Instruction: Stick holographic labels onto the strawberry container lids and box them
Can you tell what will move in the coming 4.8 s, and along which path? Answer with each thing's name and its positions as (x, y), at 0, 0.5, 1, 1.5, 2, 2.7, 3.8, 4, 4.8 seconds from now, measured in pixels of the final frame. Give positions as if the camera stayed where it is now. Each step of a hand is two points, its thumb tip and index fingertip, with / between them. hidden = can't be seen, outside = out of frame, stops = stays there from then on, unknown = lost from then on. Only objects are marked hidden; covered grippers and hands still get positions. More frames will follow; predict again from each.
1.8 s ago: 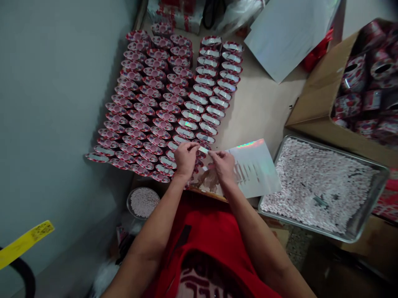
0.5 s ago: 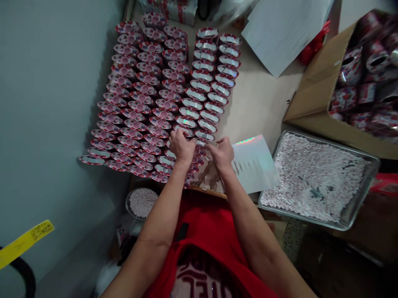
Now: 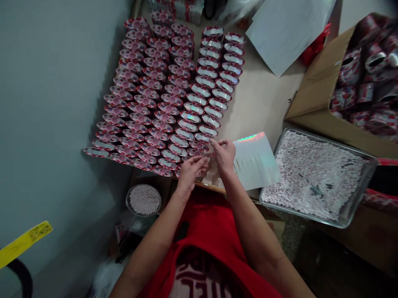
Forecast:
holographic label sheet: (254, 161) (254, 161) (254, 161) (254, 161) (253, 164) (249, 166) (243, 165) stops
small holographic label: (206, 159) (201, 151) (197, 145) stops
small holographic label: hidden hidden hidden hidden hidden (248, 149) (216, 181) (201, 170) (197, 154)
left hand: (206, 157)/(203, 158) (195, 149)/(194, 152) (190, 143)/(189, 145) (189, 142)/(182, 138) (237, 147)/(236, 140) (234, 144)/(234, 146) (212, 175)/(209, 175) (195, 165)/(194, 166) (190, 151)/(185, 150)
right hand: (211, 138)/(217, 145) (209, 151)/(215, 151) (206, 146)/(210, 146) (205, 146)/(210, 146) (259, 155)/(255, 154) (248, 157)/(244, 152) (223, 187)/(224, 188) (208, 170)/(209, 172) (203, 155)/(205, 158)

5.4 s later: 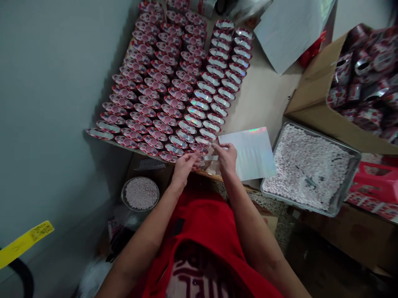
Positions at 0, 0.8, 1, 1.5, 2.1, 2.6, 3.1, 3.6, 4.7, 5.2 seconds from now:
holographic label sheet: (248, 155) (248, 155) (248, 155) (248, 155) (247, 156) (237, 156) (241, 153) (244, 153) stops
small holographic label: (203, 161) (199, 149) stops
small holographic label: hidden hidden hidden hidden hidden hidden (273, 154) (252, 161) (194, 155) (194, 156)
small holographic label: hidden hidden hidden hidden (260, 143) hidden hidden hidden (193, 175) (198, 173)
left hand: (201, 152)/(199, 156) (193, 147)/(191, 149) (193, 145)/(190, 147) (190, 144)/(183, 140) (248, 135)/(247, 130) (245, 131)/(244, 131) (250, 129)/(249, 129) (249, 154)/(241, 156) (187, 152)/(185, 154) (186, 151)/(180, 147)
right hand: (213, 142)/(221, 147) (206, 149)/(213, 149) (206, 148)/(211, 147) (204, 148)/(214, 148) (261, 144)/(258, 140) (253, 140)/(250, 131) (275, 152)/(271, 154) (263, 163)/(260, 168) (201, 156)/(200, 159) (200, 156)/(208, 159)

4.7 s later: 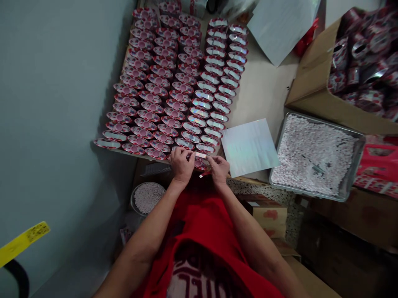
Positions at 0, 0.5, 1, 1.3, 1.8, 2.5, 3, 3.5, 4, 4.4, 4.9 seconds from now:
small holographic label: (203, 175) (207, 172) (206, 176) (207, 175) (199, 172) (198, 163) (197, 163) hidden hidden hidden hidden
left hand: (194, 153)/(192, 154) (193, 152)/(186, 148) (198, 172)/(200, 174) (206, 179)/(202, 178) (194, 169)/(191, 171) (193, 160)/(190, 160) (192, 159)/(188, 157) (210, 152)/(210, 149) (255, 125)/(254, 125) (255, 125)/(252, 126) (255, 125)/(256, 125)
right hand: (209, 155)/(208, 158) (206, 156)/(215, 157) (208, 154)/(218, 161) (208, 155)/(218, 163) (205, 174)/(213, 170) (205, 165)/(210, 166) (203, 164)/(211, 165) (205, 165)/(210, 164) (267, 126)/(262, 122) (262, 131)/(256, 124) (287, 140)/(284, 143)

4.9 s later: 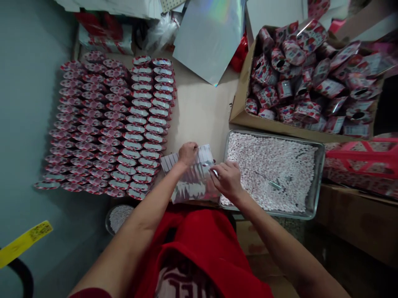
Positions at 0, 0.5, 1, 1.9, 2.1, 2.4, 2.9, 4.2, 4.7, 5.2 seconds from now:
holographic label sheet: (192, 175) (175, 180) stops
small holographic label: (210, 166) (176, 177) (131, 201) (114, 194) (115, 194) (114, 194) (101, 199) hidden hidden hidden
left hand: (196, 149)/(199, 148) (156, 171)/(169, 172) (120, 199)/(126, 199) (106, 192)/(107, 195) (105, 192)/(106, 194) (104, 191)/(97, 191) (74, 214)/(97, 209) (86, 190)/(85, 193) (88, 188)/(87, 190) (87, 187)/(86, 190)
right hand: (210, 169)/(211, 171) (175, 178)/(182, 179) (133, 201)/(142, 198) (116, 196)/(121, 195) (120, 194)/(123, 195) (124, 193)/(129, 193) (103, 193)/(112, 198) (92, 193)/(103, 191) (93, 194)/(100, 192) (97, 191)/(101, 189)

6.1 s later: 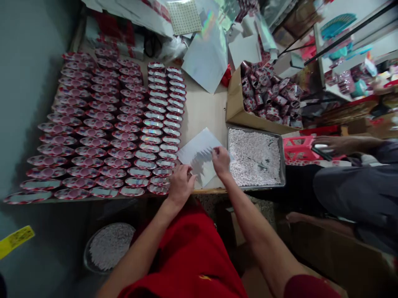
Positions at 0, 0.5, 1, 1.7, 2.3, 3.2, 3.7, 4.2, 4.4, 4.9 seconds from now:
holographic label sheet: (201, 156) (216, 160) (233, 169) (229, 167) (228, 162) (230, 165) (217, 166) (209, 167) (203, 167) (202, 168)
left hand: (193, 177)/(190, 173) (194, 168)/(187, 168) unknown
right hand: (210, 152)/(211, 151) (228, 151)/(227, 142) (252, 161)/(250, 150) (244, 170)/(237, 158) (242, 152)/(239, 154) (227, 148)/(225, 149) (229, 147)/(232, 151) unknown

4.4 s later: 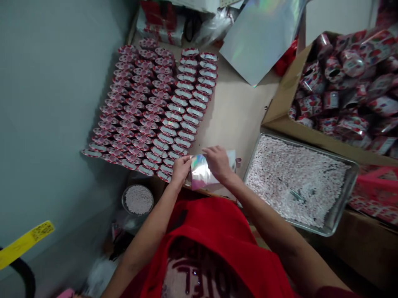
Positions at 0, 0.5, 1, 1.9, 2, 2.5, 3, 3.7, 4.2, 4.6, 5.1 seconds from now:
holographic label sheet: (211, 170) (211, 170) (209, 165) (210, 146) stops
small holographic label: hidden hidden hidden (126, 174) (127, 175) (131, 162) (132, 160) (128, 161) (121, 161) hidden hidden
small holographic label: hidden hidden hidden (135, 184) (135, 191) (134, 174) (137, 169) (133, 170) (131, 171) (126, 163) (135, 153)
left hand: (196, 160)/(197, 158) (191, 161)/(192, 160) (188, 146)/(188, 149) (124, 172)/(132, 172) (124, 172)/(131, 173) (127, 158)/(127, 159) (127, 157)/(127, 159) (124, 154)/(118, 153) (120, 169)/(127, 170) (121, 162)/(124, 164) (130, 149)/(130, 150)
right hand: (207, 154)/(204, 150) (191, 171)/(185, 162) (193, 175)/(193, 178) (129, 176)/(138, 176) (129, 177)/(137, 177) (134, 162)/(139, 164) (137, 161)/(141, 163) (140, 161)/(145, 164) (135, 156)/(142, 161) (128, 159)/(141, 159) (138, 154)/(145, 153)

